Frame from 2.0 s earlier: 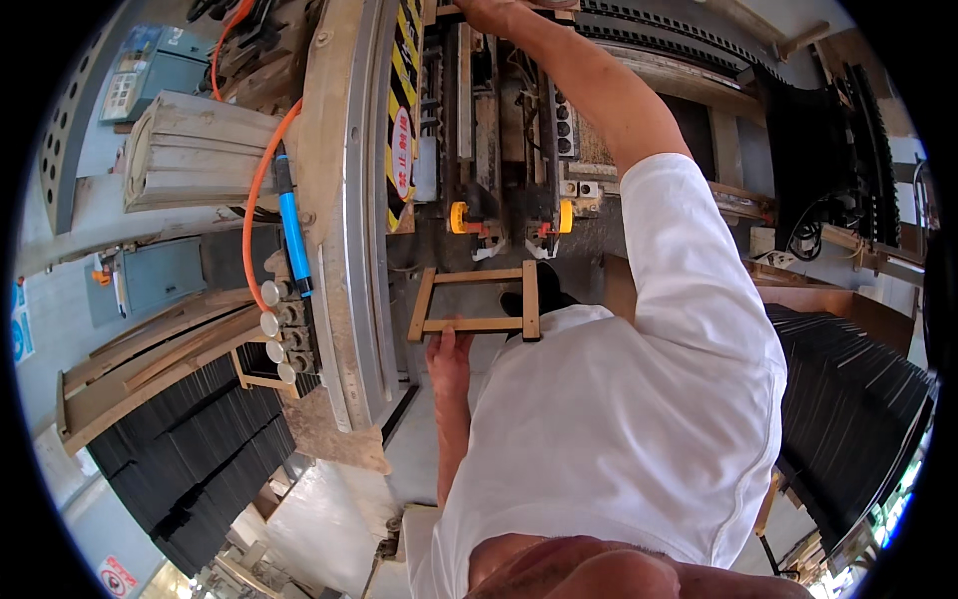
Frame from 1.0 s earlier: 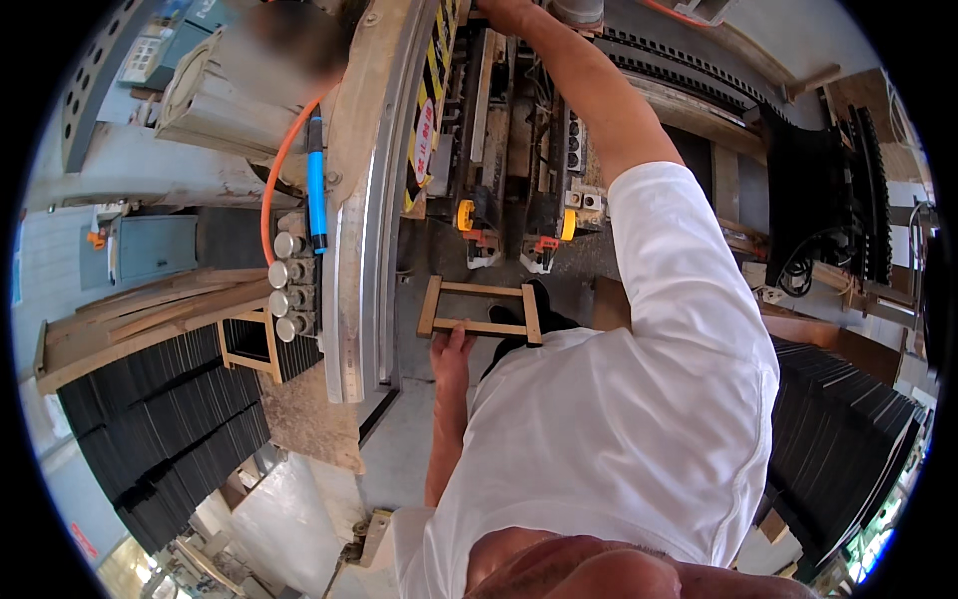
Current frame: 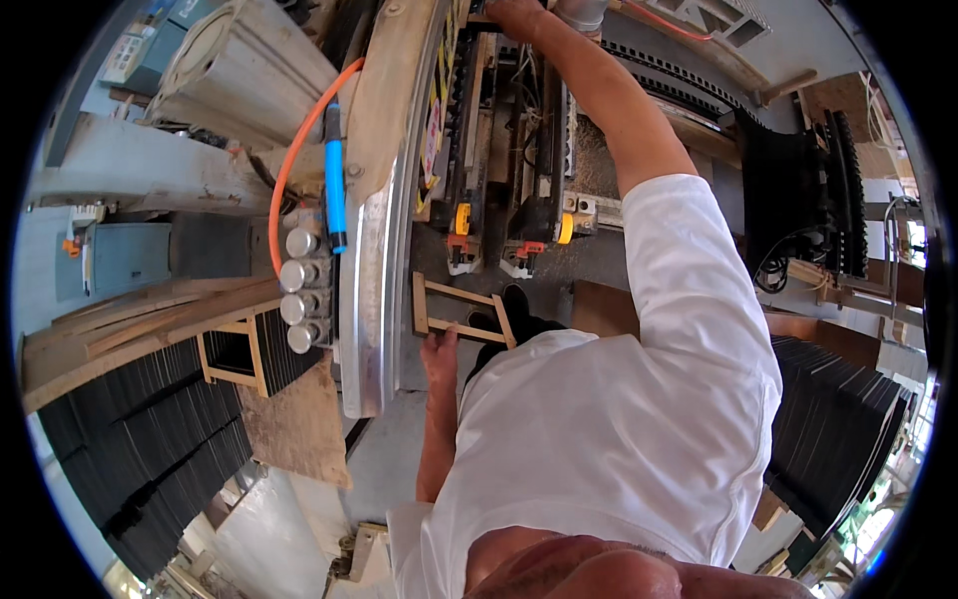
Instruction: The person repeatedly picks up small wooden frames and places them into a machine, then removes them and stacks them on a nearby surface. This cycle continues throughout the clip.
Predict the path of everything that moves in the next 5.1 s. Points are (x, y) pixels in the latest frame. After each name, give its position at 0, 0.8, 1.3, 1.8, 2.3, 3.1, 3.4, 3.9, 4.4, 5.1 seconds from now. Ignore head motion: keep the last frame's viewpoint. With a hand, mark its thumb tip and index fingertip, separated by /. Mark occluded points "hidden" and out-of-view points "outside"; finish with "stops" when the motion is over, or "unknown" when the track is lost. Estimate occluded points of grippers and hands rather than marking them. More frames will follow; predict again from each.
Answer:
small wooden frame: (463, 311) (467, 318) (463, 339) (467, 337) (454, 337) (330, 398) (254, 388) (235, 331) (231, 350) (230, 353)
left hand: (452, 328)/(450, 324) (454, 335)/(452, 334) (455, 355)/(451, 350) (461, 350)/(461, 349) (452, 352)/(446, 349) (330, 440)/(318, 428) (247, 430)/(243, 422) (221, 362)/(227, 363) (277, 350)/(245, 337) (414, 358)/(394, 349)
right hand: (503, 26)/(494, 16) (485, 18)/(479, 12) (492, 15)/(488, 6) (506, 22)/(499, 8) (505, 19)/(499, 9) (479, 235)/(470, 202) (520, 346)/(524, 335) (555, 367)/(561, 368) (534, 377)/(541, 379) (600, 365)/(601, 360)

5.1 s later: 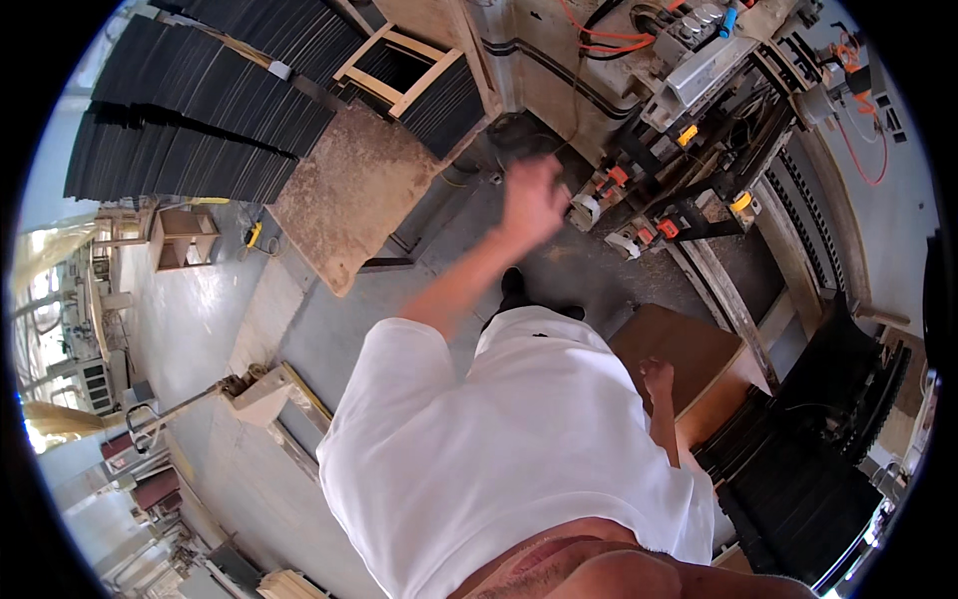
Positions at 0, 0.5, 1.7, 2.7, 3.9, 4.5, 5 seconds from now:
small wooden frame: (796, 63) (796, 63) (784, 79) (754, 144) (601, 188) (604, 191) (606, 194)
small wooden frame: hidden hidden (845, 299) (755, 118) (775, 76) (751, 63) (769, 67)
left hand: (563, 194)/(557, 171) (637, 280)/(643, 262) (758, 80)/(754, 86) (711, 145)/(713, 142) (560, 196)/(560, 189) (572, 200)/(571, 195) (577, 203)/(576, 200)
right hand: (644, 361)/(646, 359) (841, 495)/(860, 497) (832, 333)/(845, 322) (760, 149)/(762, 133) (769, 81)/(768, 75) (746, 68)/(742, 61) (760, 68)/(752, 61)

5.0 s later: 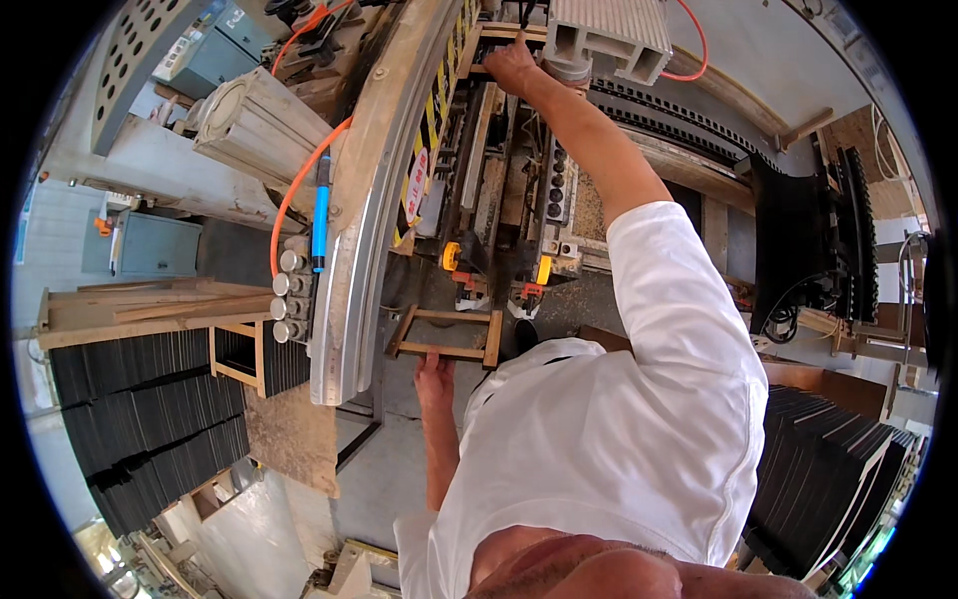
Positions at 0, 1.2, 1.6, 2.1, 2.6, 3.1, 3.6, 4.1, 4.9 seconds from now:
small wooden frame: (445, 334) (432, 349) (324, 379) (246, 340) (234, 353) stops
small wooden frame: (516, 52) (519, 46) (509, 40) (514, 49) (519, 57) (519, 57) (519, 57) (519, 57) (520, 114)
small wooden frame: hidden hidden hidden hidden hidden hidden (858, 470) (717, 395) (660, 238)
left hand: (432, 352)/(431, 347) (423, 368)/(423, 364) (314, 412)/(312, 402) (229, 369)/(237, 368) (277, 373)/(289, 367) (480, 324)/(488, 320) (489, 181)/(497, 180) (500, 77)/(511, 93) (503, 134)/(509, 140)
right hand: (502, 70)/(492, 70) (510, 69)/(505, 66) (490, 74)/(492, 54) (486, 311)/(485, 298) (524, 351)/(529, 334) (838, 516)/(852, 515) (815, 537)/(832, 532) (694, 443)/(707, 436) (649, 284)/(655, 270)

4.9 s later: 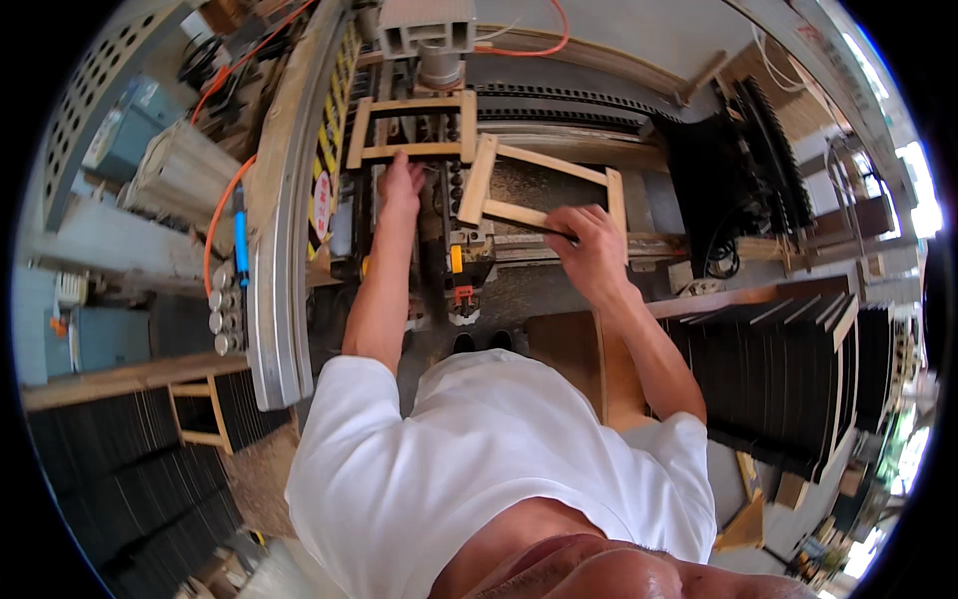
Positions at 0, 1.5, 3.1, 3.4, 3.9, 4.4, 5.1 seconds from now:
small wooden frame: (412, 127) (395, 324) (395, 346) (396, 338) (402, 349) (397, 348) (389, 379)
small wooden frame: (545, 189) (408, 111) (418, 79) (418, 79) (418, 79) (418, 79) (399, 72)
left hand: (402, 150)/(409, 155) (378, 356)/(378, 338) (370, 376)/(374, 367) (365, 366)/(371, 359) (373, 374)/(379, 368) (384, 374)/(384, 369) (388, 391)/(386, 390)
right hand: (555, 239)/(556, 224) (411, 132)/(397, 123) (389, 143)/(388, 136) (483, 129)/(485, 108) (464, 97)/(462, 76) (410, 142)/(404, 132) (386, 93)/(380, 94)

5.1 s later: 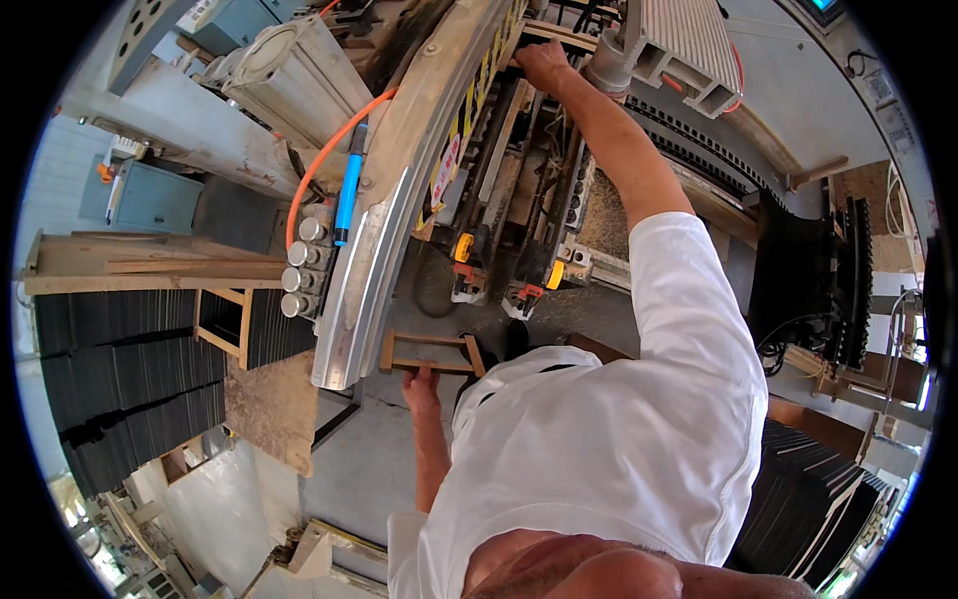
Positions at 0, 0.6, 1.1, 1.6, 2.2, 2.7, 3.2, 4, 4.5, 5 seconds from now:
small wooden frame: (431, 353) (426, 357) (370, 375) (224, 371) (218, 318) stops
small wooden frame: (551, 49) (552, 41) (545, 45) (559, 55) (559, 55) (559, 55) (559, 55) (559, 55) (558, 64) (552, 119)
small wooden frame: hidden hidden hidden hidden hidden hidden hidden (833, 520) (727, 424) (670, 259)
left hand: (424, 361)/(421, 358) (423, 358)/(420, 355) (378, 391)/(373, 382) (220, 392)/(220, 384) (221, 346)/(228, 344) (243, 329)/(241, 326) (349, 384)/(347, 381) (540, 186)/(542, 175) (533, 62)/(535, 78) (528, 138)/(530, 142)
right hand: (530, 65)/(523, 64) (543, 63)/(535, 58) (543, 60)/(536, 52) (510, 105)/(520, 87) (516, 352)/(520, 349) (534, 366)/(536, 365) (597, 397)/(611, 385) (802, 557)/(810, 552) (692, 483)/(705, 483) (658, 303)/(665, 299)

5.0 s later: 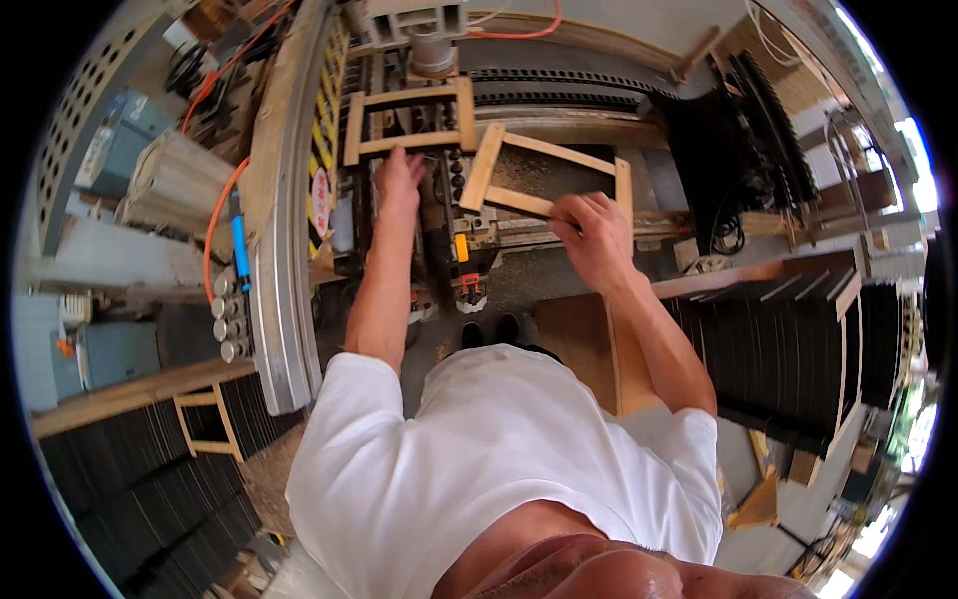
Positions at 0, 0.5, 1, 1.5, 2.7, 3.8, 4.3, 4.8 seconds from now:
small wooden frame: (410, 120) (421, 164) (428, 239) (401, 343) (388, 343) (396, 363) (338, 410) (218, 448)
small wooden frame: (548, 180) (431, 155) (424, 130) (401, 107) (396, 60) (383, 59) (383, 63) (368, 73)
left hand: (398, 146)/(403, 149) (411, 200)/(411, 187) (413, 271)/(408, 255) (394, 378)/(387, 360) (387, 369)/(382, 361) (405, 381)/(398, 375) (351, 443)/(339, 435) (227, 479)/(223, 472)
right hand: (557, 223)/(561, 216) (448, 194)/(445, 184) (435, 162)/(427, 145) (404, 128)/(393, 119) (391, 79)/(381, 77) (385, 82)/(374, 77) (376, 96)/(370, 86) (448, 369)/(445, 358)

